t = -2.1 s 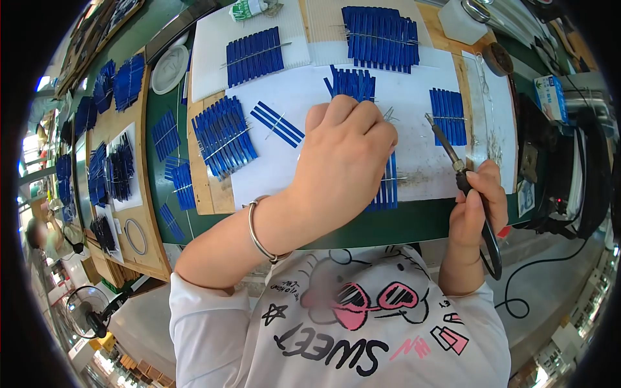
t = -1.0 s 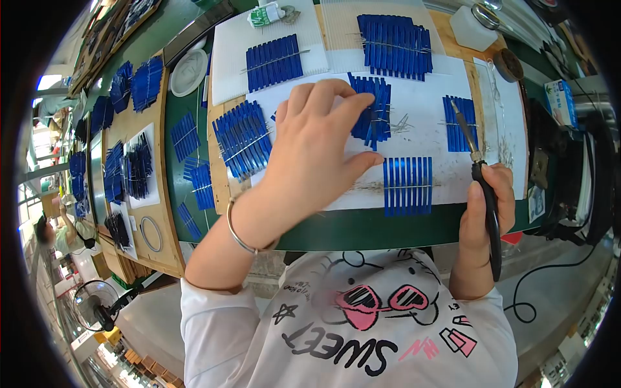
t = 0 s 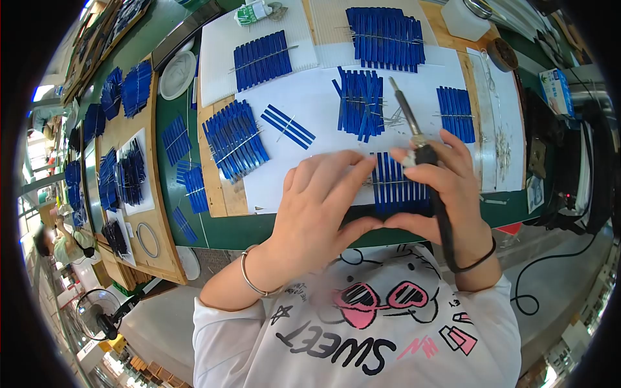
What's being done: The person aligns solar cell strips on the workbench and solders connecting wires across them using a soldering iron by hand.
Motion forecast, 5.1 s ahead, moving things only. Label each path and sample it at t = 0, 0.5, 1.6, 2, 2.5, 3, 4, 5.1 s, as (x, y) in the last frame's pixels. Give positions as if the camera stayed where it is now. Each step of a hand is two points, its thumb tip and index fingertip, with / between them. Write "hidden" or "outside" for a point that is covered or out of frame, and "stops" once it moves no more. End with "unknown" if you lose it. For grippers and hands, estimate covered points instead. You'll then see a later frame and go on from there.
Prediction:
soldering iron with black handle: (425, 155) (410, 154) (428, 151) (444, 225) (440, 223) (440, 226) (414, 154) (464, 161)
right hand: (394, 213)/(411, 170) (379, 219)/(391, 172) (393, 228)/(409, 166) (435, 231)/(437, 225) (437, 235)/(428, 223) (434, 234)/(431, 224) (391, 214)/(396, 169) (467, 171)/(462, 150)

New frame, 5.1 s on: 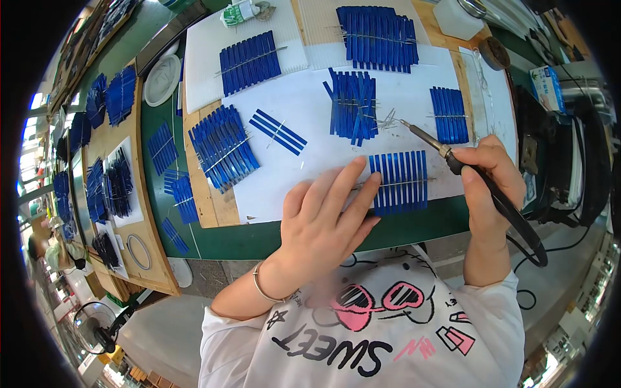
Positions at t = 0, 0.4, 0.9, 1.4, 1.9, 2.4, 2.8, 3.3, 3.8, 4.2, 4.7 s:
soldering iron with black handle: (460, 163) (461, 167) (462, 167) (456, 169) (460, 189) (468, 158) (468, 154) (467, 157) (465, 178) (412, 237) (412, 242)
left hand: (367, 217)/(371, 177) (367, 218)/(371, 176) (367, 217)/(371, 177) (367, 218)/(368, 177) (370, 220)/(360, 181) (382, 191)/(393, 155) (373, 199)/(367, 157) (332, 196)/(337, 184) (336, 225)/(340, 209) stops
right hand: (463, 173)/(458, 153) (466, 176)/(460, 157) (469, 173)/(460, 155) (461, 175)/(454, 158) (464, 198)/(459, 179) (448, 211)/(459, 146) (454, 195)/(458, 147) (450, 192)/(453, 148) (479, 227)/(471, 166) (418, 239)/(412, 236) (416, 241)/(409, 239)

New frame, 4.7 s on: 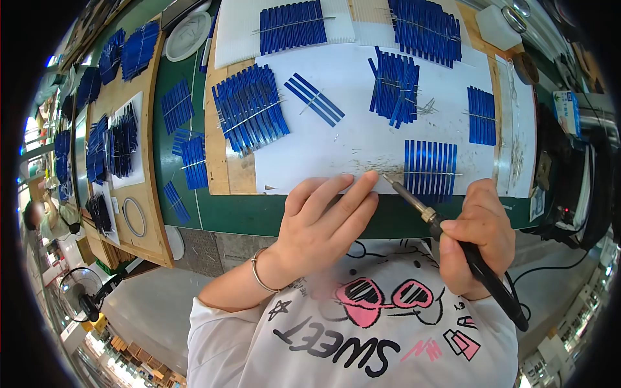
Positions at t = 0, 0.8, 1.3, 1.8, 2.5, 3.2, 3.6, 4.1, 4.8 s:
soldering iron with black handle: (444, 231) (411, 193) (435, 190) (461, 215) (448, 159) (454, 153) (454, 153) (490, 172) (470, 217)
short silver connecting wire: (382, 174) (378, 178) (390, 198) (402, 221) (408, 175) stops
left hand: (357, 211)/(368, 194) (355, 201)/(367, 176) (355, 210)/(370, 195) (384, 224)/(388, 220) (381, 216)/(393, 199) (378, 217)/(396, 187) (378, 214)/(399, 183) (371, 212)/(399, 182) unknown
right hand: (445, 231)/(445, 226) (382, 233)/(387, 200) (402, 238)/(407, 198) (406, 239)/(433, 232) (419, 178)/(428, 170) (412, 206)/(437, 165) (412, 203)/(436, 164) (456, 236)/(474, 175) (462, 216)/(463, 214)

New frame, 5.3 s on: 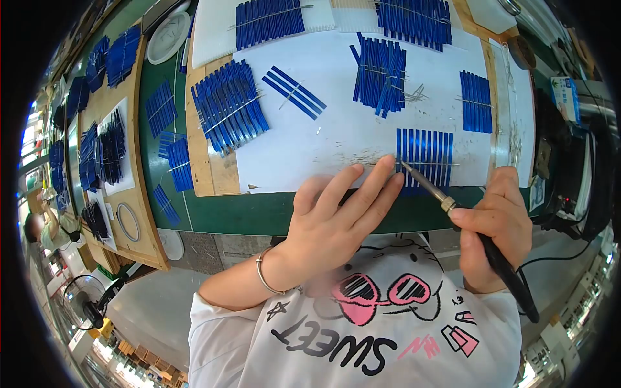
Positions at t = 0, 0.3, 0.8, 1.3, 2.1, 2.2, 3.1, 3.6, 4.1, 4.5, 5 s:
soldering iron with black handle: (465, 218) (463, 217) (437, 174) (500, 176) (517, 153) (516, 151) (508, 149) (505, 148) (505, 148) (506, 149) (509, 151)
wired row of blue solar cell strips: (425, 163) (425, 163) (424, 160) (426, 165) (421, 179) (414, 167) (275, 4) stops
wired row of blue solar cell strips: hidden hidden hidden hidden hidden hidden hidden hidden (412, 9) (415, 11) (441, 11)
right hand: (453, 228)/(455, 213) (449, 225)/(455, 214) (410, 207)/(414, 177) (468, 195)/(470, 192) (493, 170)/(502, 155) (492, 170)/(500, 154) (481, 167)/(490, 151) (476, 163)/(487, 152) (481, 164)/(488, 150) (481, 164)/(490, 152) (485, 167)/(493, 152)

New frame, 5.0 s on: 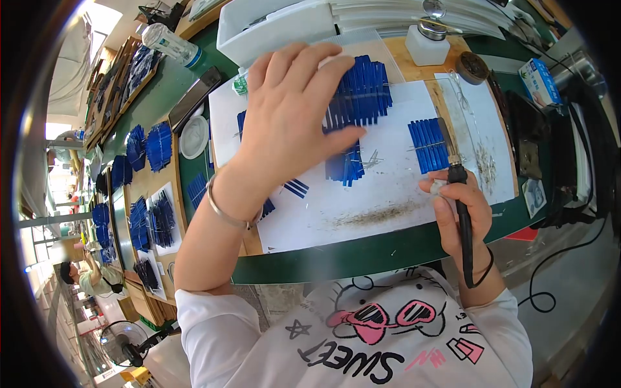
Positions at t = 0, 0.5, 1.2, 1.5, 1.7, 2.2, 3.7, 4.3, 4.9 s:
soldering iron with black handle: (457, 178) (425, 189) (392, 188) (395, 190) (402, 189) (404, 189) (460, 238) (447, 237) (446, 201)
wired row of blue solar cell strips: (349, 99) (376, 214) (374, 214) (376, 214) (376, 214) (376, 214) (380, 212) (380, 212) (361, 215)
left hand: (351, 131)/(353, 68) (361, 255)/(348, 206) (359, 248)/(358, 217) (364, 250)/(366, 218) (365, 246)/(365, 216) (376, 245)/(374, 213) (391, 250)/(397, 225) (387, 247)/(392, 223) (379, 252)/(378, 231)
right hand: (437, 200)/(440, 186) (394, 229)/(405, 206) (371, 248)/(376, 210) (371, 249)/(380, 208) (374, 249)/(385, 206) (386, 243)/(386, 206) (457, 239)/(456, 230) (444, 236)/(442, 235) (452, 212)/(447, 197)

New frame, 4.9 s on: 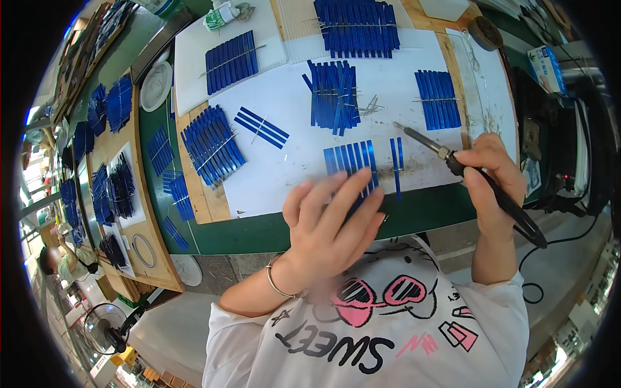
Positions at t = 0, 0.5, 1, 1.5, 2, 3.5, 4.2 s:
soldering iron with black handle: (460, 166) (454, 131) (489, 163) (551, 91) (546, 89) (399, 148) (445, 212)
wired row of blue solar cell strips: (351, 174) (352, 176) (352, 176) (352, 176) (352, 176) (384, 171) (386, 170)
pair of blue solar cell strips, one broken: (398, 168) (398, 168) (405, 203) (431, 192) (431, 192) hidden hidden
left hand: (371, 218)/(374, 194) (390, 238)/(405, 223) (382, 248)/(403, 233) (400, 243)/(420, 227) (406, 235)/(431, 208) (358, 214)/(360, 180) (347, 214)/(361, 189)
right hand: (466, 180)/(461, 162) (429, 179)/(438, 133) (490, 223)/(478, 165) (551, 87)/(549, 76) (543, 92)/(543, 78) (373, 206)/(377, 164) (443, 210)/(445, 212)

